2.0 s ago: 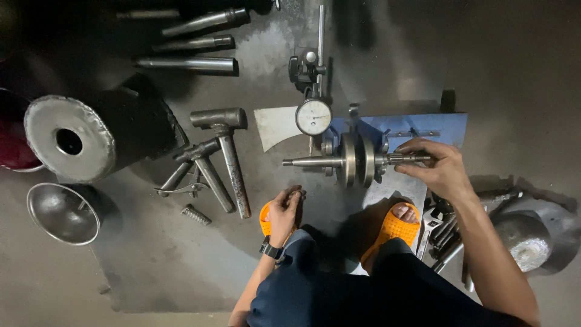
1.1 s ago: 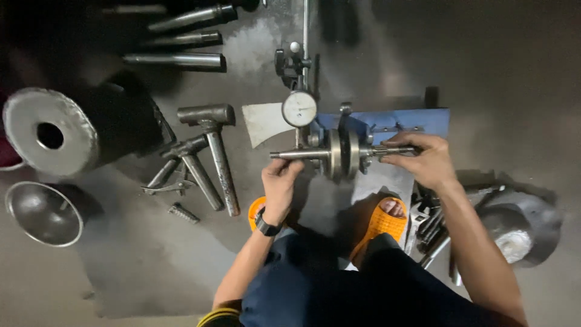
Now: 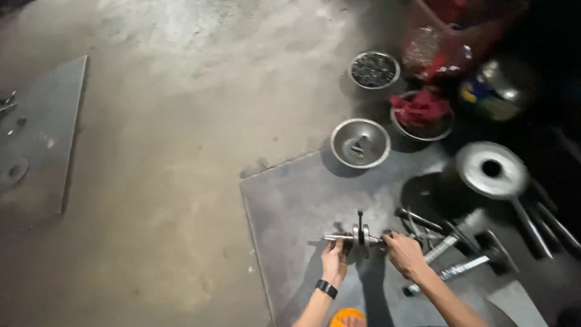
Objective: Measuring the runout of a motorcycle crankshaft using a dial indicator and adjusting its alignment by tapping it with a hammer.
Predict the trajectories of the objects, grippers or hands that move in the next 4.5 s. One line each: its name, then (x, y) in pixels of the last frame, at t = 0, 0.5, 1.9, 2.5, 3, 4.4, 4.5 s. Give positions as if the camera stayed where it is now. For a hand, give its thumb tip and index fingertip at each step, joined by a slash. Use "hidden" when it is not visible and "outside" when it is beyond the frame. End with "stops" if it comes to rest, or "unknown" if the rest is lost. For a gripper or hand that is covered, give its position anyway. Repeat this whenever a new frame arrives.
steel motorcycle crankshaft with connecting rod: (360, 238) (356, 237) (352, 234) (352, 234) (352, 234) (476, 296) outside
short steel striking bar: (423, 221) (423, 221) (420, 219) (432, 210) (449, 246) hidden hidden
short cylindrical metal punch: hidden hidden (344, 281) (351, 217) (360, 229) hidden hidden
left hand: (342, 238)/(341, 233) (338, 233)/(336, 232) (354, 282)/(349, 286) (357, 224)/(359, 213) (353, 233)/(360, 220) (453, 272)/(457, 261) (552, 321)/(548, 303)
right hand: (390, 247)/(387, 243) (356, 215)/(359, 215) (431, 230)/(430, 223) (427, 217)/(431, 219) (404, 235)/(403, 230) outside outside

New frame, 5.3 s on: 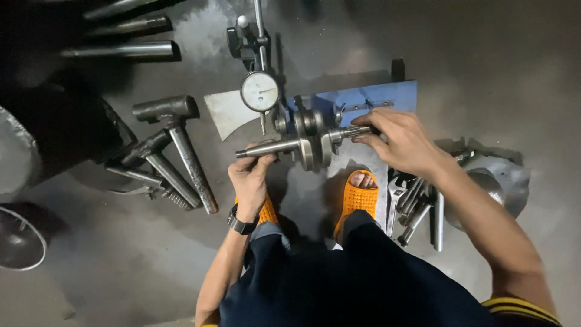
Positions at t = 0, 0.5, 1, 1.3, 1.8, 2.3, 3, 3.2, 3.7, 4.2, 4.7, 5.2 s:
left hand: (280, 153)/(276, 152) (274, 149)/(270, 144) (282, 161)/(279, 154) (281, 167)/(282, 160) (279, 165)/(282, 160) (282, 163)/(285, 158) (283, 162)/(284, 159) (282, 163)/(283, 160) (283, 161)/(284, 160) (251, 79)/(221, 38) (242, 69)/(231, 16) (242, 69)/(230, 18)
right hand: (359, 137)/(358, 127) (350, 134)/(351, 123) (357, 122)/(359, 131) (357, 127)/(360, 130) (355, 136)/(358, 121) (355, 133)/(358, 128) (354, 138)/(353, 112) (360, 120)/(356, 124) (355, 136)/(355, 116) (356, 137)/(356, 124) (358, 130)/(359, 125) (355, 137)/(357, 122)

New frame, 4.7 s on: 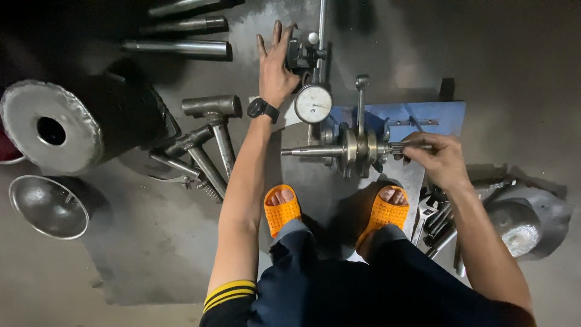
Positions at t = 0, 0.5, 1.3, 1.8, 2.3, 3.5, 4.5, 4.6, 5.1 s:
left hand: (292, 76)/(290, 25) (291, 75)/(289, 26) (290, 77)/(291, 26) (290, 78)/(291, 27) (291, 77)/(290, 26) (329, 196)/(326, 188) (325, 193)/(323, 185) (326, 194)/(324, 186) (315, 162)/(311, 155)

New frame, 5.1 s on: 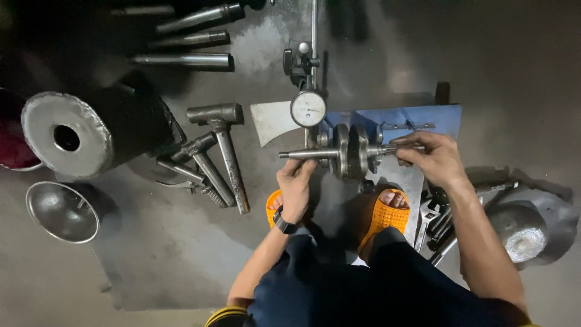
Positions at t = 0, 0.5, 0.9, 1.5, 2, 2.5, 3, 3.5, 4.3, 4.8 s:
steel motorcycle crankshaft with connecting rod: (350, 152) (418, 205) (546, 219) (573, 266) (553, 256) (369, 169) (352, 154) stops
left hand: (313, 163)/(309, 157) (398, 184)/(411, 180) (476, 197)/(491, 172) (439, 184)/(444, 161) (533, 261)/(518, 227) (331, 181)/(324, 179) (316, 162)/(310, 161) (315, 166)/(309, 169) (321, 188)/(324, 180) (322, 187)/(325, 179)
right hand: (395, 152)/(399, 143) (406, 224)/(435, 150) (523, 222)/(561, 221) (569, 269)/outside (525, 276)/outside (416, 179)/(414, 161) (390, 163)/(395, 151) (402, 150)/(401, 131) (399, 160)/(401, 148) (400, 156)/(400, 150)

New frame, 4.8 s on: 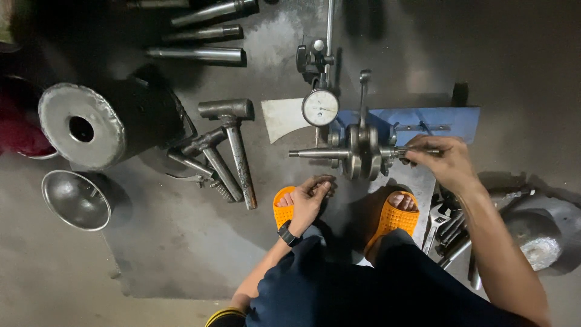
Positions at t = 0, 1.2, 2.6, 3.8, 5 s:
steel motorcycle crankshaft with connecting rod: (362, 153) (362, 160) (386, 185) (370, 153) (369, 153)
left hand: (328, 185)/(332, 177) (302, 183)/(305, 179) (328, 184)/(327, 180) (331, 183)/(329, 177) (332, 186)/(336, 180)
right hand: (409, 156)/(410, 151) (359, 138)/(372, 118) (431, 200)/(435, 183) (418, 148)/(420, 152) (429, 146)/(424, 150)

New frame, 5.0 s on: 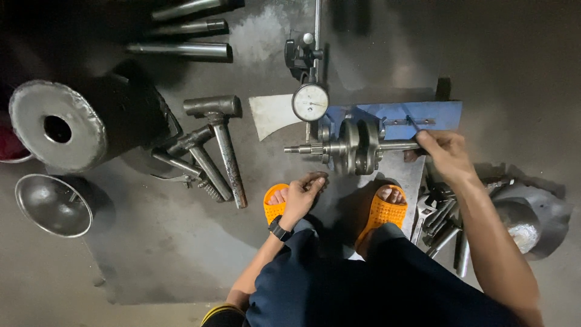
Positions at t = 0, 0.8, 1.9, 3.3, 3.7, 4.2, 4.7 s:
steel motorcycle crankshaft with connecting rod: (359, 147) (361, 146) (360, 147) (357, 151) (357, 154) (365, 270) (311, 325)
left hand: (323, 181)/(327, 175) (322, 181)/(325, 175) (321, 180)/(325, 174) (324, 176)/(325, 174) (320, 177)/(320, 175) (332, 220)/(355, 184) (214, 322)/(263, 309)
right hand: (416, 138)/(411, 143) (416, 140)/(416, 138) (415, 152)/(414, 132) (358, 154)/(359, 134) (365, 139)/(366, 129) (399, 321)/(393, 295) (354, 320)/(365, 293)

